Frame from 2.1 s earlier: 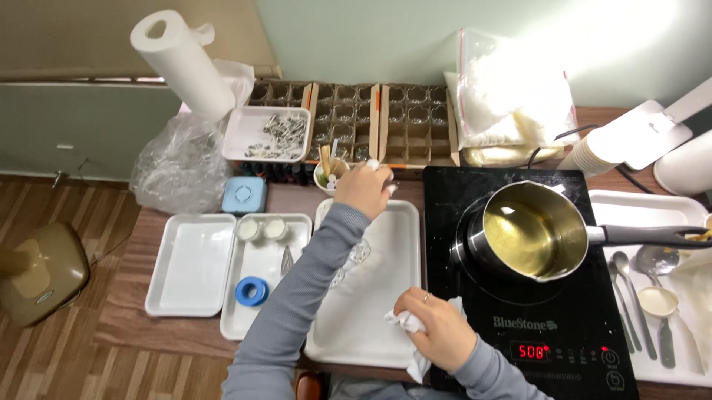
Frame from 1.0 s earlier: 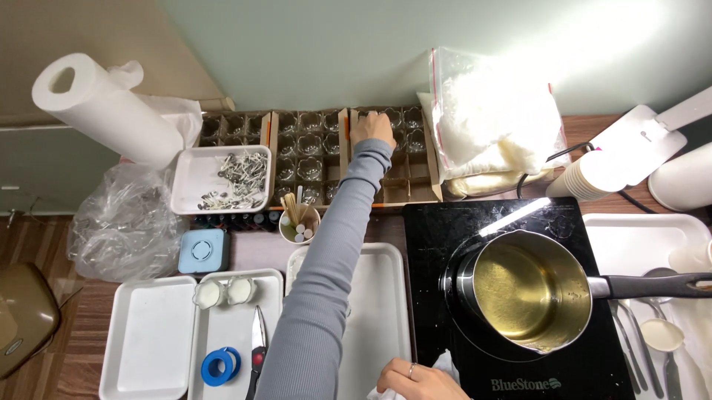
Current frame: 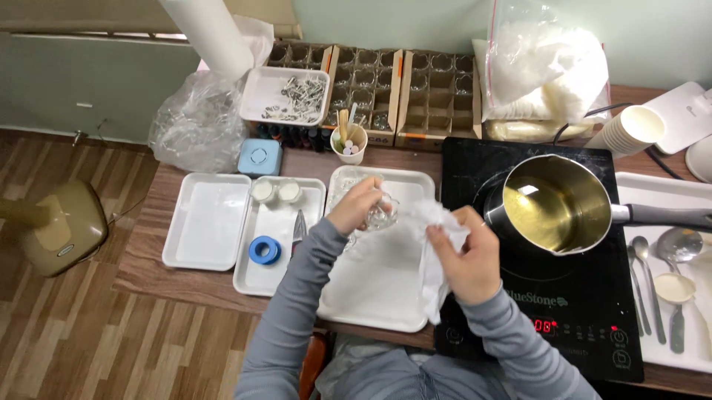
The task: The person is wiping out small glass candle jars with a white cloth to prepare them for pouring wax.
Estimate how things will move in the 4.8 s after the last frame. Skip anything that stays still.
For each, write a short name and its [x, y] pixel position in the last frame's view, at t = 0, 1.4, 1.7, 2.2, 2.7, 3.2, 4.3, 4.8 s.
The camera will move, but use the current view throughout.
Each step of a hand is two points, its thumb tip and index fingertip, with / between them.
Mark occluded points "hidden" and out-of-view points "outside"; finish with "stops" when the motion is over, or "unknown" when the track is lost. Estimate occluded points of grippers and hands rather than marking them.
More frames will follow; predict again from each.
white cloth: [436, 250] [413, 309] [410, 297] [415, 269] [400, 269] [397, 271] [395, 269] [404, 282]
small glass candle jar: [379, 212] [385, 266] [388, 265] [377, 264] [382, 273] [379, 270] [368, 251] [378, 259]
left hand: [378, 193]/[384, 193] [392, 273]/[390, 242] [395, 275]/[390, 242] [380, 268]/[375, 239] [392, 284]/[387, 263] [389, 277]/[385, 252] [377, 258]/[375, 238] [388, 268]/[376, 240]
right hand: [431, 232]/[438, 233] [404, 296]/[391, 275] [399, 287]/[394, 271] [430, 264]/[406, 250] [407, 266]/[393, 255] [406, 262]/[399, 246] [398, 284]/[386, 247] [400, 281]/[400, 262]

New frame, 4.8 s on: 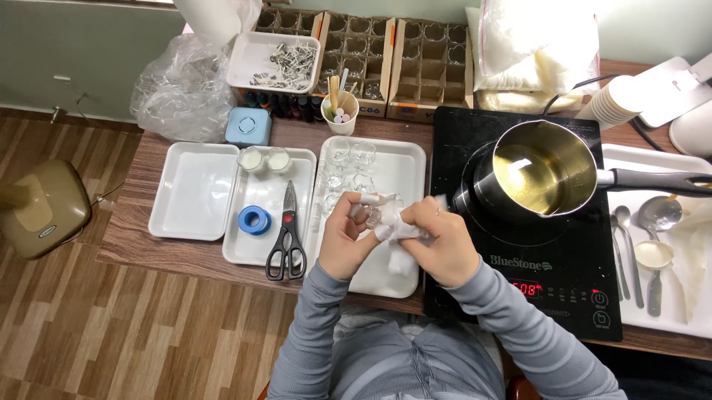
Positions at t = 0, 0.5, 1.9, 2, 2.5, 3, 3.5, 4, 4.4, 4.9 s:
white cloth: [405, 242] [407, 248] [403, 246] [399, 242] [406, 250] [412, 245] [408, 257] [418, 246] [439, 211] [416, 226]
small glass candle jar: [382, 213] [386, 216] [384, 216] [381, 218] [385, 221] [384, 215] [388, 239] [386, 227] [399, 236] [398, 234]
left hand: [389, 230]/[377, 203] [372, 229]/[376, 202] [385, 229]/[385, 201] [388, 233]/[386, 198] [389, 237]/[388, 205] [396, 235]/[386, 197] [390, 249]/[390, 220] [392, 245]/[385, 211] [405, 259]/[401, 219] [408, 254]/[400, 214]
right hand: [401, 241]/[401, 223] [402, 236]/[404, 227] [399, 241]/[399, 227] [409, 243]/[398, 224] [399, 245]/[405, 234] [410, 236]/[411, 224] [413, 237]/[394, 204] [420, 212]/[417, 198] [451, 191]/[467, 204] [411, 223]/[417, 210]

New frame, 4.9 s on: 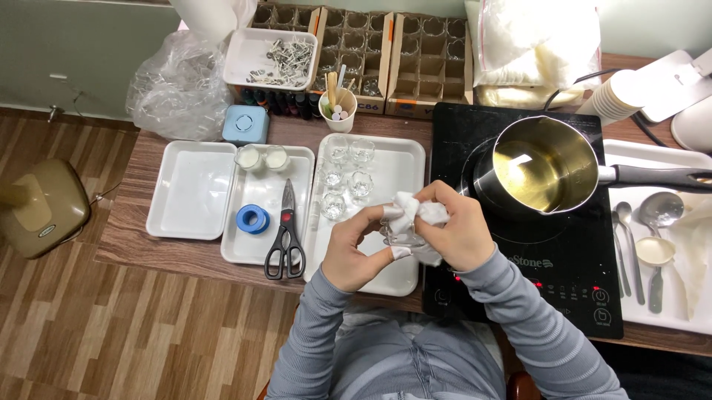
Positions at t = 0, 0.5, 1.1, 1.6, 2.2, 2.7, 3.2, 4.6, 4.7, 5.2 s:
white cloth: [414, 222] [412, 244] [418, 214] [406, 230] [407, 222] [398, 257] [402, 242] [416, 236] [417, 245] [442, 251]
small glass candle jar: [396, 230] [391, 234] [383, 216] [383, 220] [392, 222] [393, 229] [390, 226] [387, 213] [387, 210] [381, 223]
left hand: [406, 250]/[398, 211] [398, 251]/[398, 224] [392, 236]/[384, 202] [391, 236]/[383, 204] [391, 229]/[386, 195] [382, 216]/[406, 215] [375, 213]/[395, 209] [394, 231]/[391, 195] [396, 232]/[388, 196] [389, 243]/[381, 206]
right hand: [409, 219]/[415, 206] [411, 230]/[408, 207] [428, 222]/[416, 200] [398, 243]/[399, 230] [414, 214]/[405, 189] [395, 262]/[407, 228] [400, 251]/[405, 228] [403, 243]/[408, 224] [405, 241]/[400, 222] [442, 220]/[429, 229]

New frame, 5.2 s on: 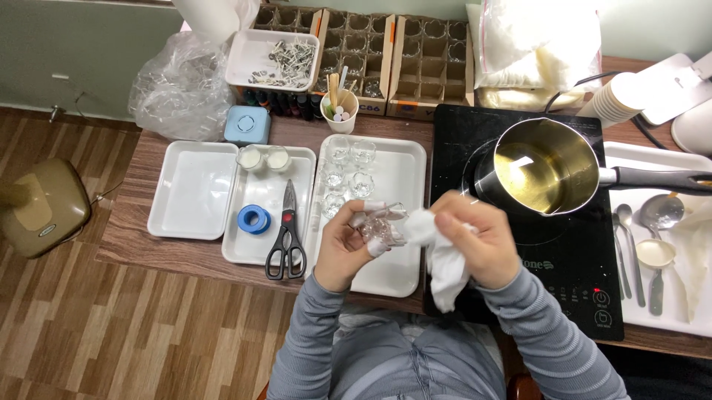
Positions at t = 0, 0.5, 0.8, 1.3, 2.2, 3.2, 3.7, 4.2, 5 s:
white cloth: [442, 253] [411, 229] [426, 274] [406, 225] [430, 247] [424, 236] [416, 227] [421, 227] [425, 248]
small glass candle jar: [380, 224] [376, 227] [397, 237] [392, 229] [399, 238] [360, 220] [363, 215] [379, 212] [379, 212]
left hand: [388, 244]/[381, 208] [388, 246]/[378, 210] [403, 258]/[396, 221] [384, 230]/[389, 216] [404, 259]/[394, 223] [367, 235]/[349, 210] [373, 233]/[351, 205] [413, 110]/[405, 95] [423, 47]/[419, 59]
right hand: [441, 222]/[429, 231] [408, 233]/[410, 223] [407, 239]/[410, 229] [408, 222]/[410, 204] [422, 232]/[407, 217] [424, 225]/[409, 205] [417, 224]/[403, 206] [411, 224]/[408, 218] [417, 245]/[413, 239]

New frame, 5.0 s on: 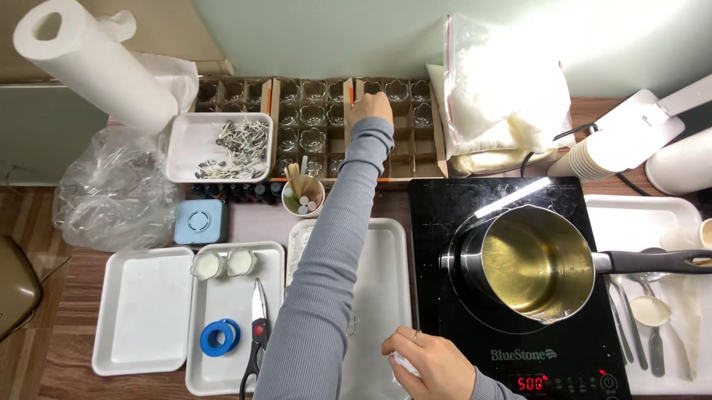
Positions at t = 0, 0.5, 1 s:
left hand: [381, 106]/[378, 116] [382, 110]/[378, 114] [374, 98]/[368, 100]

